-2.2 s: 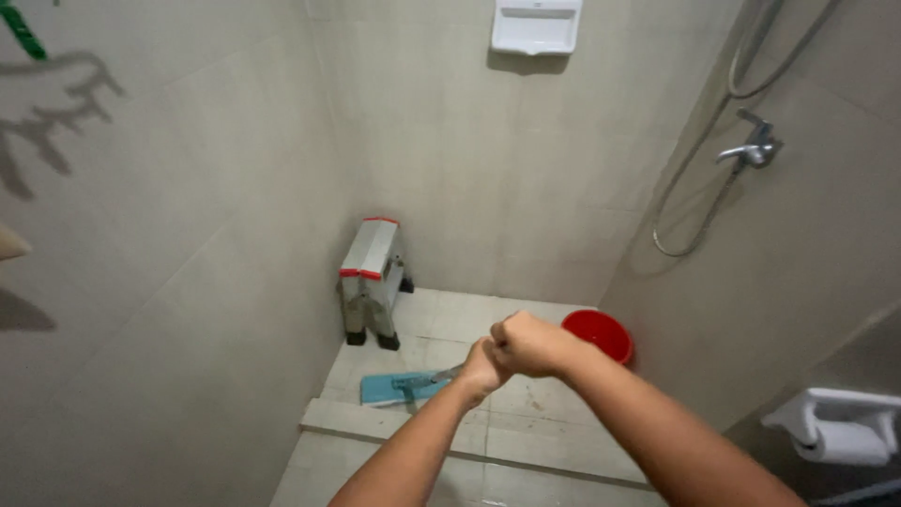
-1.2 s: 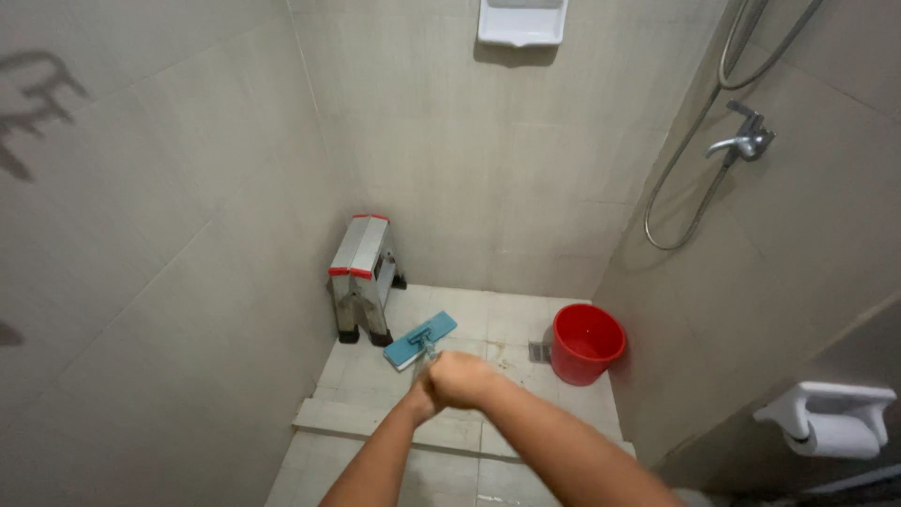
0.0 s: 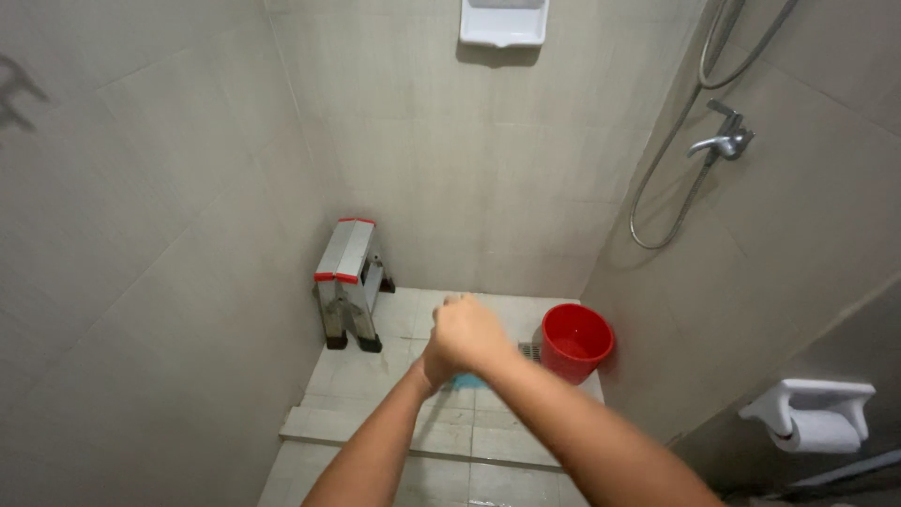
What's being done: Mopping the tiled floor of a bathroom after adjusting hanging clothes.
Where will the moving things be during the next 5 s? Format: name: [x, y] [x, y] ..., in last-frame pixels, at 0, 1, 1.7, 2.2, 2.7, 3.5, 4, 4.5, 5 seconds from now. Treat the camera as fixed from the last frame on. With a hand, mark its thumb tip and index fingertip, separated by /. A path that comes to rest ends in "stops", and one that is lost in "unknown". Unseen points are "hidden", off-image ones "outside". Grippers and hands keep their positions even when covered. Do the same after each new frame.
blue flat mop: [466, 380] [516, 392] [515, 383] [480, 334] [492, 315] [495, 345] [461, 311] [424, 362] [438, 385]
left hand: [476, 356]/[484, 337] [553, 332]/[557, 321] [554, 336]/[556, 317] [533, 349]/[537, 335] [537, 347]/[539, 335] [520, 321]/[524, 309] [518, 320]/[518, 310] [478, 283]/[477, 277] [476, 315]/[479, 306]
right hand: [434, 339]/[445, 329] [523, 328]/[523, 315] [521, 309]/[526, 309] [506, 331]/[512, 322] [502, 351]/[509, 337] [493, 310]/[497, 297] [493, 315]/[493, 305] [448, 262]/[460, 257] [450, 280]/[462, 304]

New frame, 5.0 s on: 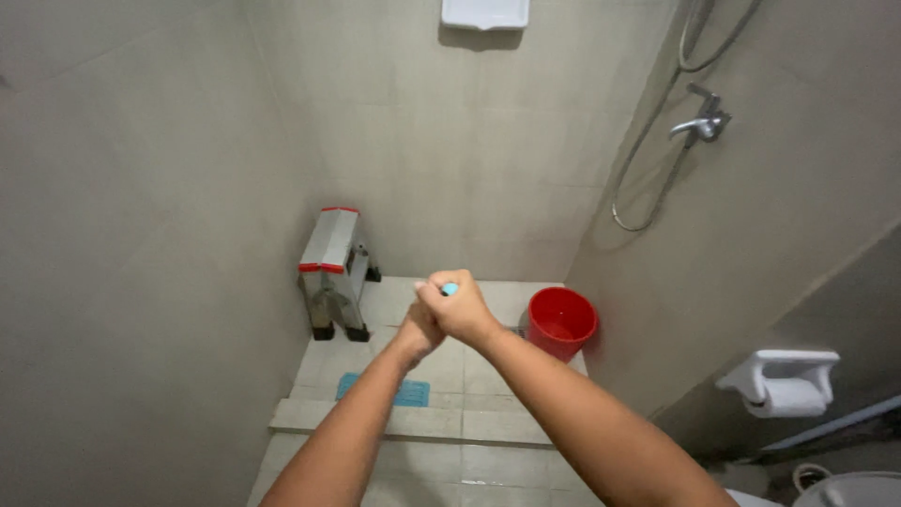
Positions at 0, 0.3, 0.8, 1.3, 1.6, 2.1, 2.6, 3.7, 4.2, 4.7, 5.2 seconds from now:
blue flat mop: [410, 393] [473, 396] [561, 378] [544, 369] [462, 378] [323, 398] [251, 397] [370, 345] [342, 352] [347, 355] [399, 348]
left hand: [448, 316]/[451, 306] [531, 311]/[538, 306] [604, 304]/[607, 297] [521, 319]/[525, 305] [451, 312]/[451, 299] [337, 359]/[345, 343] [339, 358]/[339, 351] [375, 362]/[382, 353] [390, 366]/[400, 354] [400, 370]/[406, 356] [408, 366]/[412, 363]
right hand: [417, 285]/[431, 309] [502, 271]/[513, 295] [565, 267]/[578, 285] [483, 299]/[506, 308] [399, 291]/[417, 306] [267, 359]/[294, 364] [280, 361]/[302, 377] [336, 358]/[353, 366] [356, 373]/[362, 378] [368, 376]/[383, 383] [368, 361]/[384, 371]

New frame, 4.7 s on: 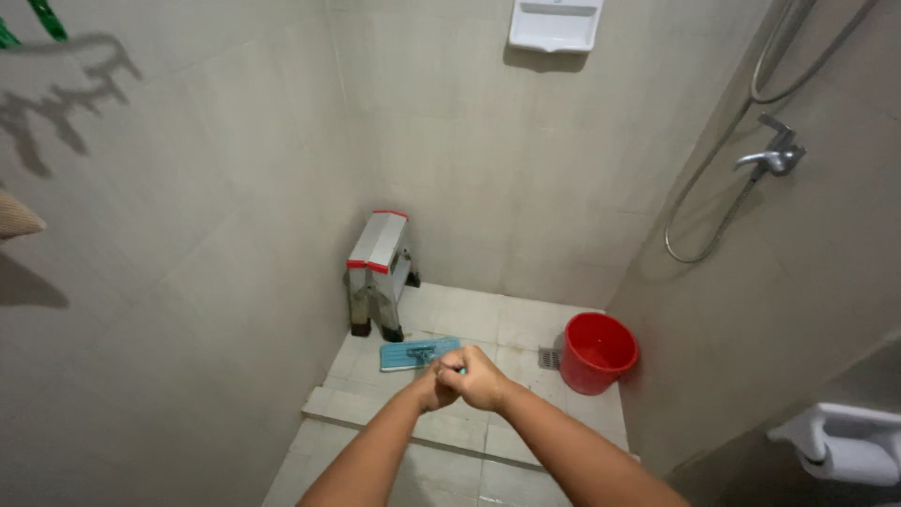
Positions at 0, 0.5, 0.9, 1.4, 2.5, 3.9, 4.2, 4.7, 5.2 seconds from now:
blue flat mop: [420, 353] [470, 354] [433, 358] [458, 334] [441, 307] [451, 248] [461, 219] [454, 206] [461, 230]
left hand: [464, 378]/[471, 366] [471, 376]/[475, 373] [481, 367]/[490, 359] [483, 395]/[485, 372] [468, 380]/[478, 373] [465, 288]/[468, 285] [469, 267]/[473, 265] [476, 242]/[476, 245] [499, 272]/[501, 274]
right hand: [441, 374]/[453, 384] [447, 358]/[460, 370] [462, 362]/[469, 372] [461, 396]/[478, 394] [448, 391]/[462, 388] [454, 252]/[463, 261] [459, 232]/[465, 241] [466, 186]/[466, 199] [484, 206]/[484, 222]

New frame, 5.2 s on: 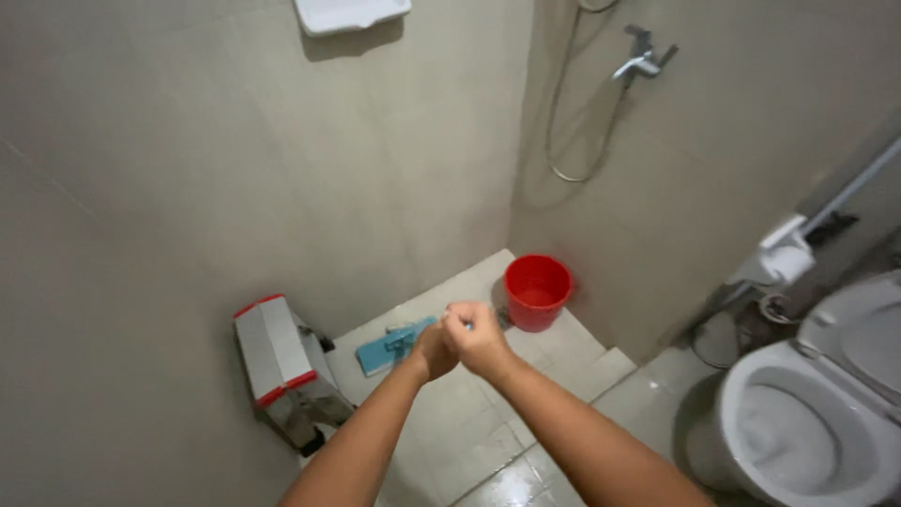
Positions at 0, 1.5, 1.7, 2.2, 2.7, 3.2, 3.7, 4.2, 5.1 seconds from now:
blue flat mop: [397, 344] [530, 398] [539, 389] [559, 371] [489, 407] [501, 346] [505, 362] [488, 361] [470, 289]
left hand: [449, 349]/[451, 349] [668, 388]/[666, 382] [655, 393]/[652, 388] [611, 408]/[611, 397] [611, 405]/[618, 393] [568, 392]/[566, 387] [547, 395]/[555, 390] [530, 366]/[535, 360] [477, 358]/[486, 342]
right hand: [444, 318]/[456, 337] [682, 362]/[685, 381] [674, 369]/[674, 390] [631, 393]/[633, 413] [623, 371]/[621, 399] [574, 371]/[574, 388] [550, 379]/[555, 396] [531, 356]/[529, 363] [441, 353]/[443, 338]

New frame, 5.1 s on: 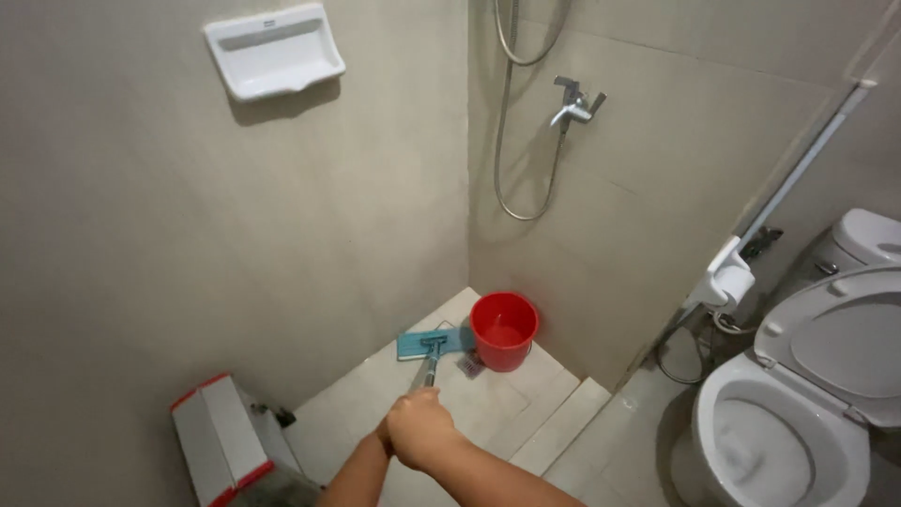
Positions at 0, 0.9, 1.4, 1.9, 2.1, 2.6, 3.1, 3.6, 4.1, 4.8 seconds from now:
blue flat mop: [432, 353] [462, 391] outside outside outside [513, 489] [591, 405] [546, 466] [582, 452] [446, 452]
left hand: [449, 426]/[456, 406] [526, 434]/[533, 412] [605, 465]/[610, 443] [628, 468]/[626, 425] [631, 466]/[634, 436] [613, 437]/[617, 426] [574, 416]/[575, 403] [617, 443]/[611, 415] [578, 453]/[581, 447] [508, 448]/[515, 437]
right hand: [409, 438]/[408, 419] [517, 447]/[514, 441] [626, 494]/[609, 477] outside/[607, 483] outside/[606, 487] [617, 486]/[606, 464] [572, 446]/[587, 459] [600, 444]/[619, 455] [574, 481]/[598, 491] [493, 466]/[515, 475]

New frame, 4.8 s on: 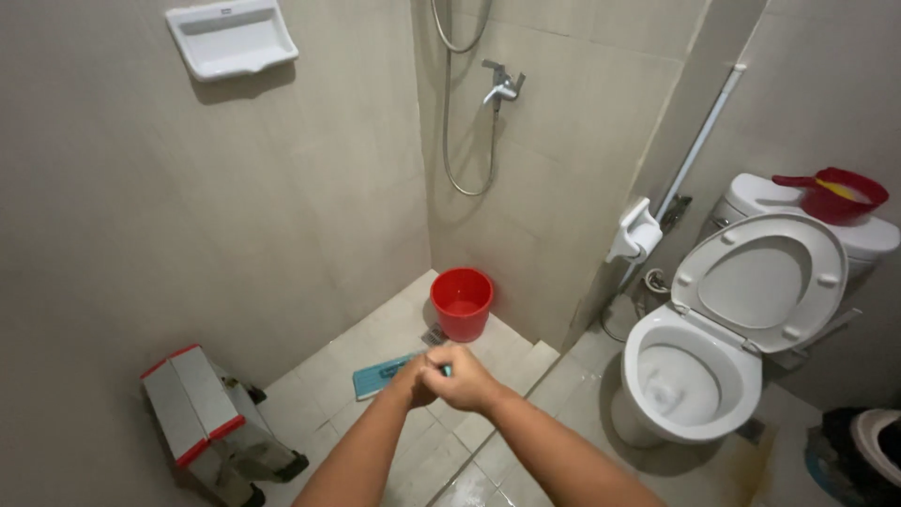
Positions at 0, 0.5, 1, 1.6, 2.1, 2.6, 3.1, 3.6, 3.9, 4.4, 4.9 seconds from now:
blue flat mop: [389, 373] [394, 351] [395, 362] [430, 344] [415, 374] [431, 386] [555, 335] [533, 358] [508, 369] [454, 374] [427, 441]
left hand: [448, 376]/[455, 368] [446, 384]/[451, 377] [452, 341]/[466, 344] [458, 388]/[468, 380] [487, 356]/[489, 348] [511, 329]/[514, 358] [573, 329]/[568, 335] [548, 355]/[547, 363] [523, 364]/[521, 372] [484, 374]/[483, 369] [469, 364]/[470, 367]
right hand: [422, 372]/[441, 379] [421, 381]/[434, 390] [426, 345]/[441, 354] [409, 389]/[431, 395] [449, 331]/[468, 348] [500, 295]/[517, 319] [562, 263]/[591, 295] [529, 293]/[556, 316] [512, 303]/[539, 325] [434, 298]/[454, 314] [403, 333]/[430, 349]

